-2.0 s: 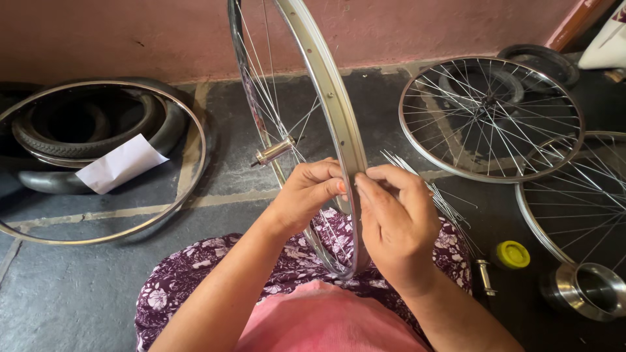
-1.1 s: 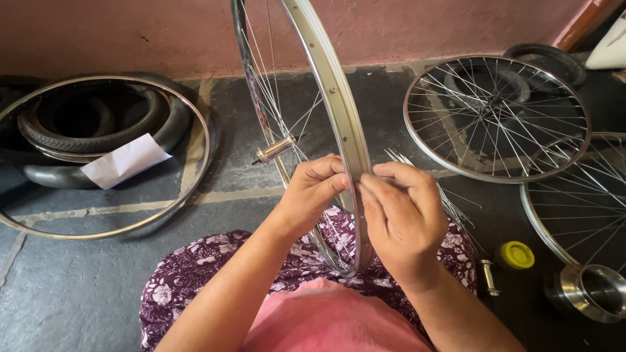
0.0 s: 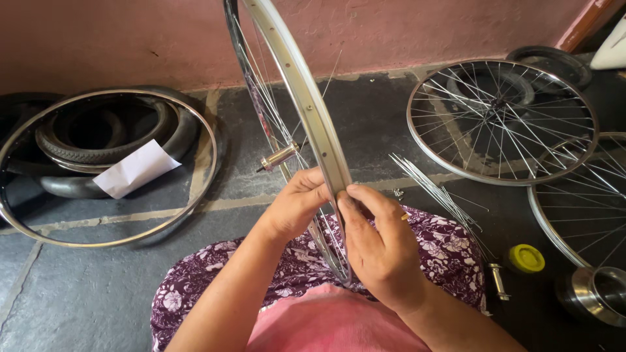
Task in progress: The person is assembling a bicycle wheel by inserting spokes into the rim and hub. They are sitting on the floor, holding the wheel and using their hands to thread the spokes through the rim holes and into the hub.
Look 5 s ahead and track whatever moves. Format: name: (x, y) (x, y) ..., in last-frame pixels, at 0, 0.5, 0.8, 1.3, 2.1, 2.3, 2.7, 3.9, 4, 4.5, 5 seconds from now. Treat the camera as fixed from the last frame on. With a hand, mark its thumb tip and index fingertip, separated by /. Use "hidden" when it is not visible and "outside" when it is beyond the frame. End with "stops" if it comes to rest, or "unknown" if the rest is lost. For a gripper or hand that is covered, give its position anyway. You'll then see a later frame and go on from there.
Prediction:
partly laced silver bicycle wheel: (294, 150) (294, 155) (286, 162) (286, 161) (280, 164) (275, 163) stops
left hand: (333, 189)/(346, 186) (331, 196)/(345, 194) (322, 195)/(328, 193) (317, 184)/(324, 186) (310, 187)/(316, 177) (300, 194)/(310, 177) (305, 184)/(320, 175) (305, 188)/(321, 186) (304, 191)/(322, 190) (303, 193)/(321, 195) (301, 196)/(316, 197)
right hand: (346, 210)/(343, 193) (342, 214)/(339, 199) (336, 222)/(333, 208) (336, 208)/(329, 192) (336, 206)/(328, 186) (325, 209)/(342, 179) (325, 210)/(341, 183) (325, 218)/(337, 196) (324, 221)/(335, 200) (322, 221)/(335, 199) (323, 231)/(334, 207)

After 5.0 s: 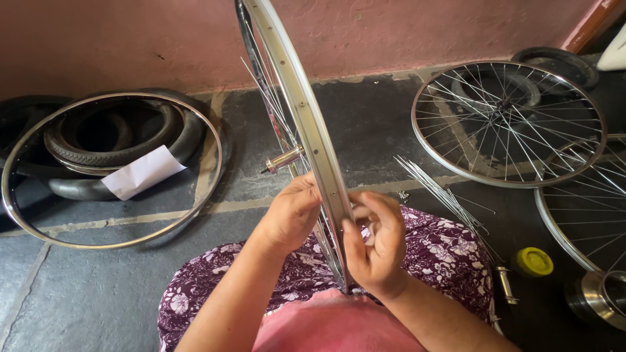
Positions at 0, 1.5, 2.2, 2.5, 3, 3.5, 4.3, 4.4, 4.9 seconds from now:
partly laced silver bicycle wheel: (299, 154) (245, 122) (244, 109) (248, 110) (264, 129) (268, 122) (270, 129) (273, 128) (293, 107)
left hand: (328, 186)/(342, 188) (179, 137)/(179, 99) (152, 131)/(159, 97) (163, 136)/(171, 93) (203, 182)/(204, 126) (214, 177)/(213, 137) (251, 173)/(253, 133) (252, 180)/(259, 136) (257, 201)/(263, 159)
right hand: (350, 223)/(365, 197) (301, 233)/(295, 223) (283, 188)/(269, 171) (256, 149)/(246, 131) (242, 119)/(238, 113) (264, 100)/(266, 103) (271, 147)/(261, 138) (281, 153)/(273, 137) (413, 174)/(409, 170)

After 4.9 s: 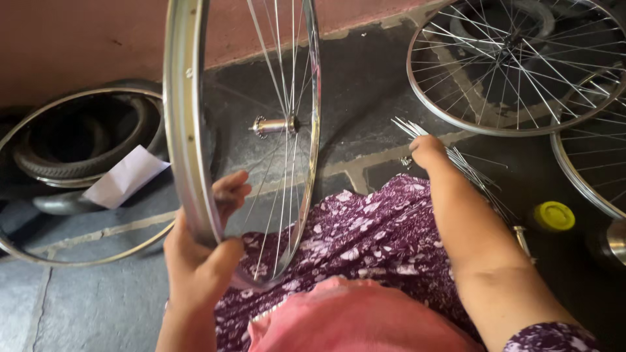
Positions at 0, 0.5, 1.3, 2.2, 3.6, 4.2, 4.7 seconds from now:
partly laced silver bicycle wheel: (256, 125) (253, 96) (254, 108) (310, 131) (299, 130) (293, 134) (274, 142)
left hand: (233, 242)/(231, 193) (226, 229)/(227, 182) (270, 214)/(269, 167) (381, 236)/(372, 203) (351, 180)/(361, 181) (328, 195)/(294, 144) (325, 199)/(300, 160)
right hand: (412, 150)/(408, 145) (407, 148)/(411, 144) (378, 164)/(372, 156) (407, 314)/(401, 303) (360, 302)/(357, 303) (323, 300)/(315, 297) (352, 282)/(343, 283)

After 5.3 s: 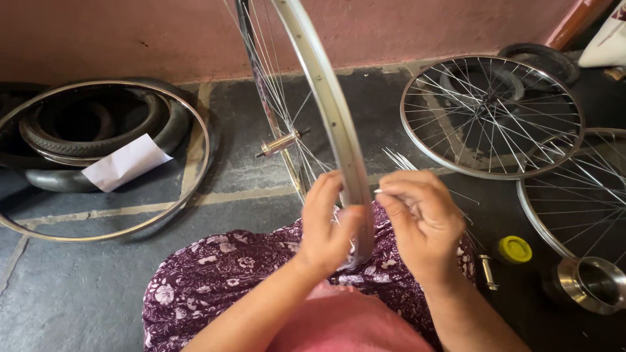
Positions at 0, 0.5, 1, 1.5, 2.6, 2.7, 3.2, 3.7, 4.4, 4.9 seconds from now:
partly laced silver bicycle wheel: (297, 139) (294, 141) (284, 148) (296, 141) stops
small silver spoke nipple: (378, 191) (377, 194) (376, 198) (386, 171) hidden hidden hidden hidden hidden hidden
left hand: (358, 204)/(357, 177) (354, 186)/(355, 178) (358, 184)/(366, 180) (370, 179)/(373, 177) (371, 166)/(376, 163) (371, 166)/(376, 163) (370, 166)/(382, 165) (372, 168)/(385, 162) (374, 170)/(383, 171) (357, 176)/(361, 180)
right hand: (382, 193)/(387, 185) (371, 209)/(378, 202) (379, 201)/(384, 196) (394, 177)/(397, 168) (390, 166)/(391, 157) (391, 169)/(390, 158) (396, 179)/(387, 163) (397, 183)/(387, 167) (397, 184)/(388, 169) (394, 194)/(385, 179)

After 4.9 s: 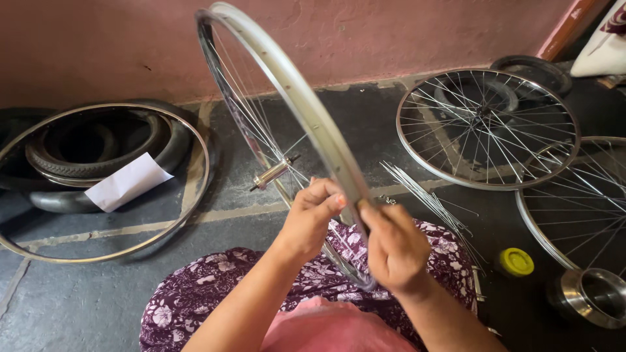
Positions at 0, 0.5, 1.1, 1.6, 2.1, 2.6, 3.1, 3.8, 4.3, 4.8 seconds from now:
partly laced silver bicycle wheel: (286, 164) (289, 159) (290, 160) (291, 162) (294, 153) (269, 143) (283, 144) stops
left hand: (343, 198)/(348, 201) (329, 197)/(334, 176) (332, 194)/(344, 186) (331, 199)/(343, 194) (286, 162)/(302, 141) (225, 220)/(223, 164) (217, 254)/(213, 216) (241, 246)/(239, 202) (243, 247)/(242, 207) (245, 247)/(239, 211)
right hand: (376, 216)/(366, 202) (362, 215)/(359, 192) (361, 216)/(378, 186) (359, 219)/(375, 187) (334, 201)/(352, 160) (328, 210)/(326, 191) (313, 141)/(318, 142) (289, 116)/(297, 113) (300, 131)/(304, 129) (273, 169)/(254, 151)

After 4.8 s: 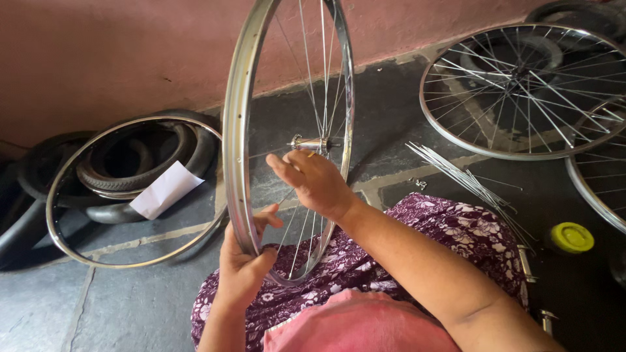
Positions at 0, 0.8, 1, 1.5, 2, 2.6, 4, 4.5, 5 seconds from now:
partly laced silver bicycle wheel: (297, 144) (305, 141) (307, 139) (308, 138) (305, 142) (306, 127) (309, 105) (343, 121) (353, 124)
left hand: (271, 252)/(262, 218) (280, 258)/(276, 224) (282, 260)/(276, 218) (290, 261)/(281, 232) (279, 199)/(273, 156) (271, 222)/(271, 179) (265, 201)/(266, 158) (380, 207)/(373, 179) (372, 180)/(387, 176)
right hand: (291, 172)/(269, 157) (293, 153)/(290, 127) (305, 168)/(285, 148) (307, 155)/(301, 150) (297, 163)/(294, 158) (420, 157)/(418, 159) (412, 129)/(414, 125) (367, 292)/(367, 287) (382, 293)/(379, 286)

